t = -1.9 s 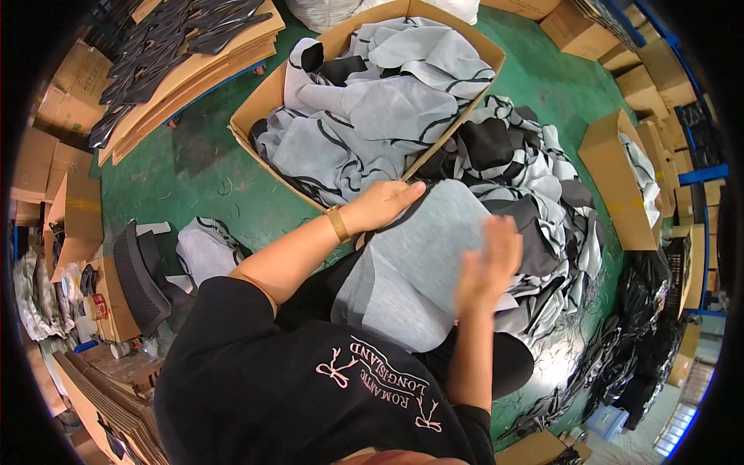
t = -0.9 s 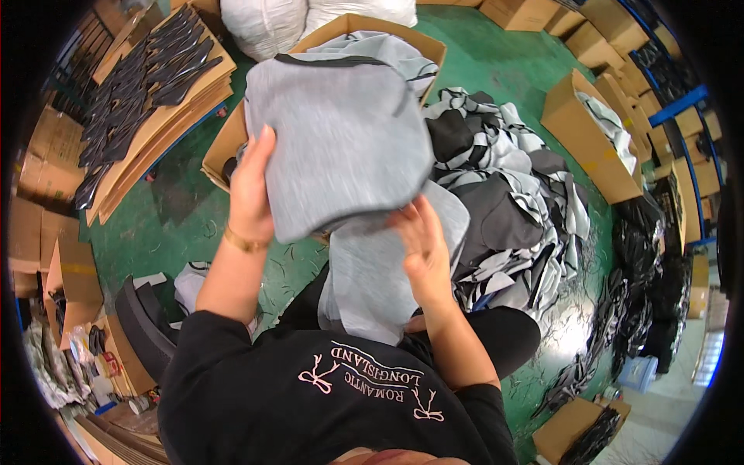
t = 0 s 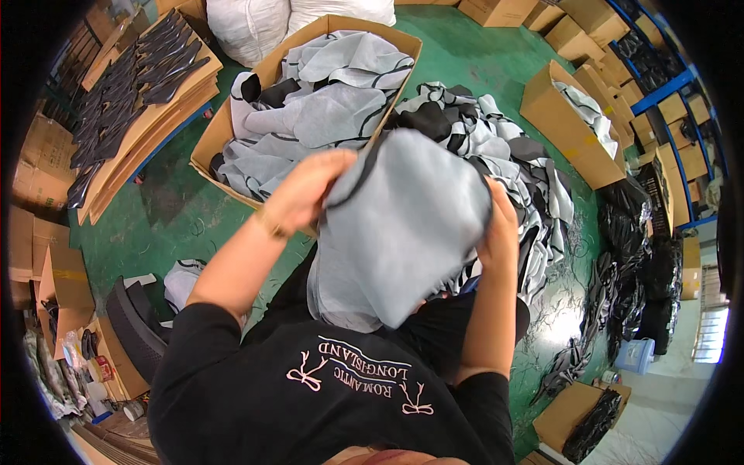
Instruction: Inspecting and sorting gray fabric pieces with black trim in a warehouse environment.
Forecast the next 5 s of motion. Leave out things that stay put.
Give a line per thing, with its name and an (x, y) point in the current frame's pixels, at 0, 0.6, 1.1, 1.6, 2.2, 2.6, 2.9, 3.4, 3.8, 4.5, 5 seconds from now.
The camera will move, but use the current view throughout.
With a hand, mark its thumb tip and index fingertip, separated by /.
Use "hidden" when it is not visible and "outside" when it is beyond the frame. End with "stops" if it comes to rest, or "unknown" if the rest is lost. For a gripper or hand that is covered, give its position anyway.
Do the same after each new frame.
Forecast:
gray fabric piece with black trim: (405, 221) (373, 222) (377, 200) (377, 200) (377, 200) (377, 200) hidden hidden hidden hidden hidden
gray fabric piece with black trim: hidden hidden (280, 176) (280, 119) (389, 249) (374, 277) (396, 199) (377, 230) (374, 201) stops
gray fabric piece with black trim: hidden hidden hidden hidden hidden hidden hidden hidden hidden (311, 165) (297, 193)
left hand: (350, 157)/(365, 166) (342, 180)/(346, 176) (287, 194)/(275, 184) (252, 122)/(270, 118) (334, 172)/(362, 167) (322, 243)/(363, 224) (359, 140)/(359, 156) (339, 178)/(346, 173) (339, 183)/(340, 187) (319, 152)/(318, 149) (278, 230)/(280, 164)
right hand: (482, 190)/(472, 177) (460, 199)/(461, 186) (349, 249)/(354, 209) (357, 239)/(372, 196) (445, 289)/(408, 224) (507, 305)/(483, 287) (469, 177)/(458, 175) (446, 207)/(442, 202) (353, 251)/(360, 210) (341, 275)/(333, 246) (327, 260)/(329, 219)

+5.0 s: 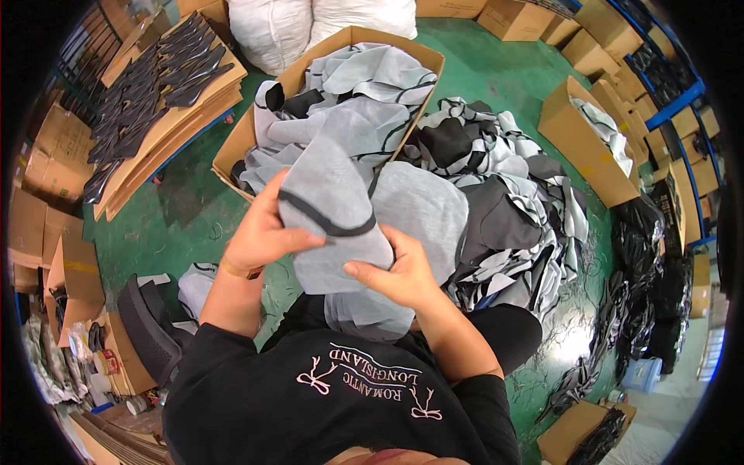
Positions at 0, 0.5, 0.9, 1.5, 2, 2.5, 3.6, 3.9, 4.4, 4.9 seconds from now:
gray fabric piece with black trim: (331, 215) (394, 278) (411, 229) (395, 248) (402, 256) (400, 226) (400, 226) (400, 226) hidden hidden
gray fabric piece with black trim: hidden hidden hidden hidden hidden hidden (307, 243) (345, 312) (424, 238) (402, 249)
left hand: (308, 248)/(310, 182) (339, 223)/(359, 213) (397, 144)/(400, 153) (373, 165)/(367, 174) (418, 251)/(430, 209) (354, 275)/(360, 270) (267, 242)/(235, 210) (278, 303)/(336, 306) (378, 166)/(386, 177) (374, 181)/(383, 189)
right hand: (353, 279)/(356, 237) (500, 309)/(438, 241) (484, 190)/(475, 184) (467, 245)/(464, 244) (398, 332)/(396, 319) (377, 250)/(379, 209) (328, 294)/(326, 226) (380, 344)/(393, 285) (511, 225)/(500, 204) (470, 238)/(465, 230)

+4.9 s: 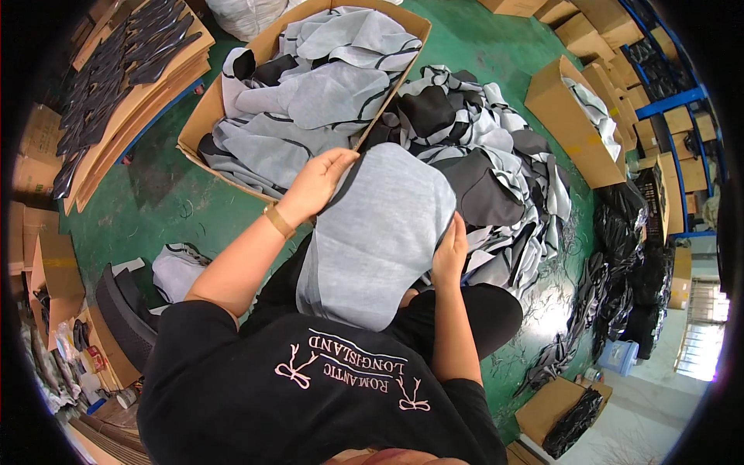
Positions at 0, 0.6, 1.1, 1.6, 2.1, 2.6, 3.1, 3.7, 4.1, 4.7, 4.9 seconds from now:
gray fabric piece with black trim: (381, 232) (384, 204) (373, 189) (373, 189) (373, 189) (373, 189) (373, 189) hidden hidden hidden hidden
gray fabric piece with black trim: (331, 95) (331, 95) (348, 95) (381, 72) (412, 228) (446, 326) (450, 323) (393, 205) (370, 229) (371, 191) (371, 191)
gray fabric piece with black trim: hidden hidden hidden hidden (313, 94) (313, 94) (313, 94) (313, 94) (313, 94) (316, 94) (334, 99)
left hand: (351, 154)/(361, 162) (363, 170)/(372, 172) (323, 99)/(306, 89) (370, 51)/(382, 54) (312, 196)/(387, 218) (395, 227)/(425, 296) (382, 294)/(418, 325) (359, 115)/(362, 122) (347, 150)/(348, 157) (296, 109)/(281, 109) (304, 100)/(294, 106)
right hand: (454, 217)/(448, 207) (451, 194)/(451, 176) (352, 214)/(372, 168) (423, 160)/(392, 143) (491, 221)/(472, 193) (456, 281)/(445, 243) (493, 235)/(480, 212) (458, 165)/(450, 158) (449, 218)/(447, 205) (336, 238)/(343, 193) (340, 237)/(347, 192)

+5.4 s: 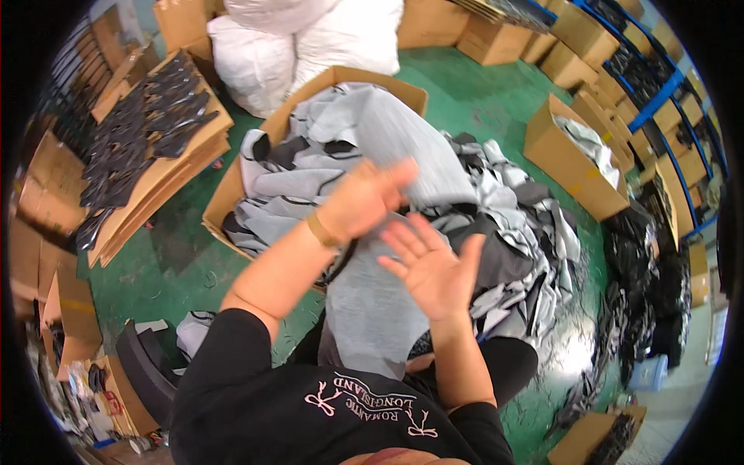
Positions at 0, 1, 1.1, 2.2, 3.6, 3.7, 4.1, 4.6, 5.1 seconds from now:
stack of gray fabric pieces with black trim: (339, 351) hidden hidden (397, 318) (192, 356) (196, 360) (207, 353) (199, 336) (199, 336)
gray fabric piece with black trim: (409, 151) (434, 375) (436, 371) (398, 307) (181, 357) (184, 361) (201, 351) (196, 336) (196, 336)
left hand: (402, 167)/(413, 168) (359, 368)/(414, 351) (361, 355)/(407, 342) (396, 283)/(365, 260) (204, 362)/(207, 353) (200, 366)/(206, 357) (206, 358)/(196, 367) (201, 348)/(179, 337) (310, 215)/(308, 203)
right hand: (470, 231)/(414, 218) (540, 332)/(516, 315) (537, 330)/(518, 313) (466, 273)/(469, 263) (342, 302)/(337, 282) (362, 286)/(360, 268) (392, 269)/(392, 255) (381, 284)/(378, 276) (371, 297)/(363, 289)

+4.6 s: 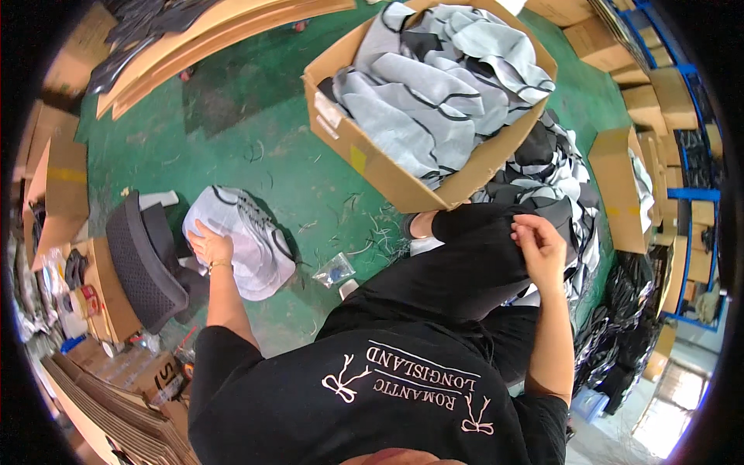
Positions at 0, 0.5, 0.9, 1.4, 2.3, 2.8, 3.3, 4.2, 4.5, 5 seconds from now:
gray fabric piece with black trim: hidden (459, 97) (491, 116) (652, 256) (593, 287) (603, 285) (615, 256) (615, 256) (615, 256) hidden
gray fabric piece with black trim: hidden hidden hidden hidden hidden hidden (422, 130) (571, 299) (529, 238) (507, 254)
left hand: (217, 237)/(191, 222) (419, 115)/(420, 102) (439, 100)/(435, 93) (590, 195)/(590, 141) (506, 228)/(496, 194) (459, 224)/(457, 212) (402, 101)/(397, 92) (563, 229)/(559, 222) (527, 166)/(525, 168) (490, 199)/(495, 191)
right hand: (519, 229)/(518, 219) (507, 239)/(509, 229) (514, 243)/(519, 230) (587, 250)/(558, 213) (507, 307)/(511, 294) (508, 251)/(533, 220) (488, 262)/(503, 234) (594, 314)/(570, 271) (560, 226)/(552, 217) (542, 248)/(566, 222)

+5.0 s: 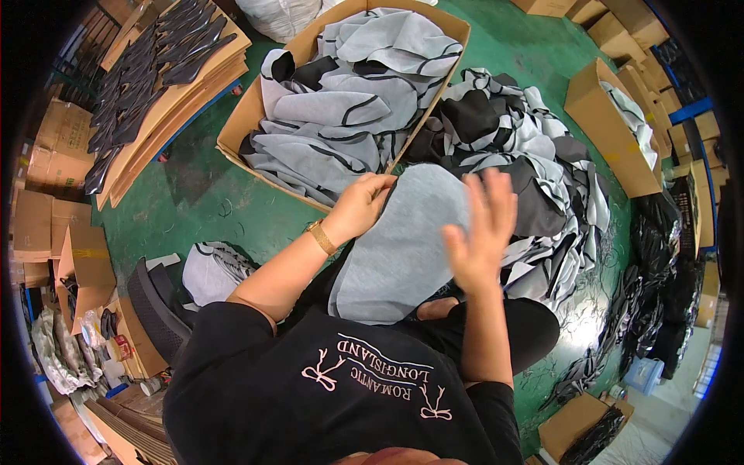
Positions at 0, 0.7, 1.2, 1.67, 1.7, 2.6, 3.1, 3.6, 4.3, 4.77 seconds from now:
gray fabric piece with black trim: hidden (322, 138) (378, 270) (416, 232) stops
gray fabric piece with black trim: hidden hidden (337, 110) (337, 110) (337, 110) (338, 110) (348, 135) (411, 277) (439, 243) (411, 249)
left hand: (390, 192)/(395, 182) (302, 138)/(309, 128) (262, 245)/(355, 205) (411, 150)/(409, 160) (406, 157)/(406, 167) (350, 118)/(350, 106) (326, 133)/(315, 121) (357, 192)/(406, 177) (400, 146)/(414, 148) (392, 152)/(394, 153)
right hand: (440, 227)/(466, 186) (379, 278)/(380, 240) (451, 327)/(422, 276) (483, 207)/(474, 199) (475, 216)/(467, 207) (377, 280)/(367, 261) (386, 240)/(410, 184) (446, 300)/(414, 230) (511, 213)/(498, 206) (461, 252)/(465, 243)

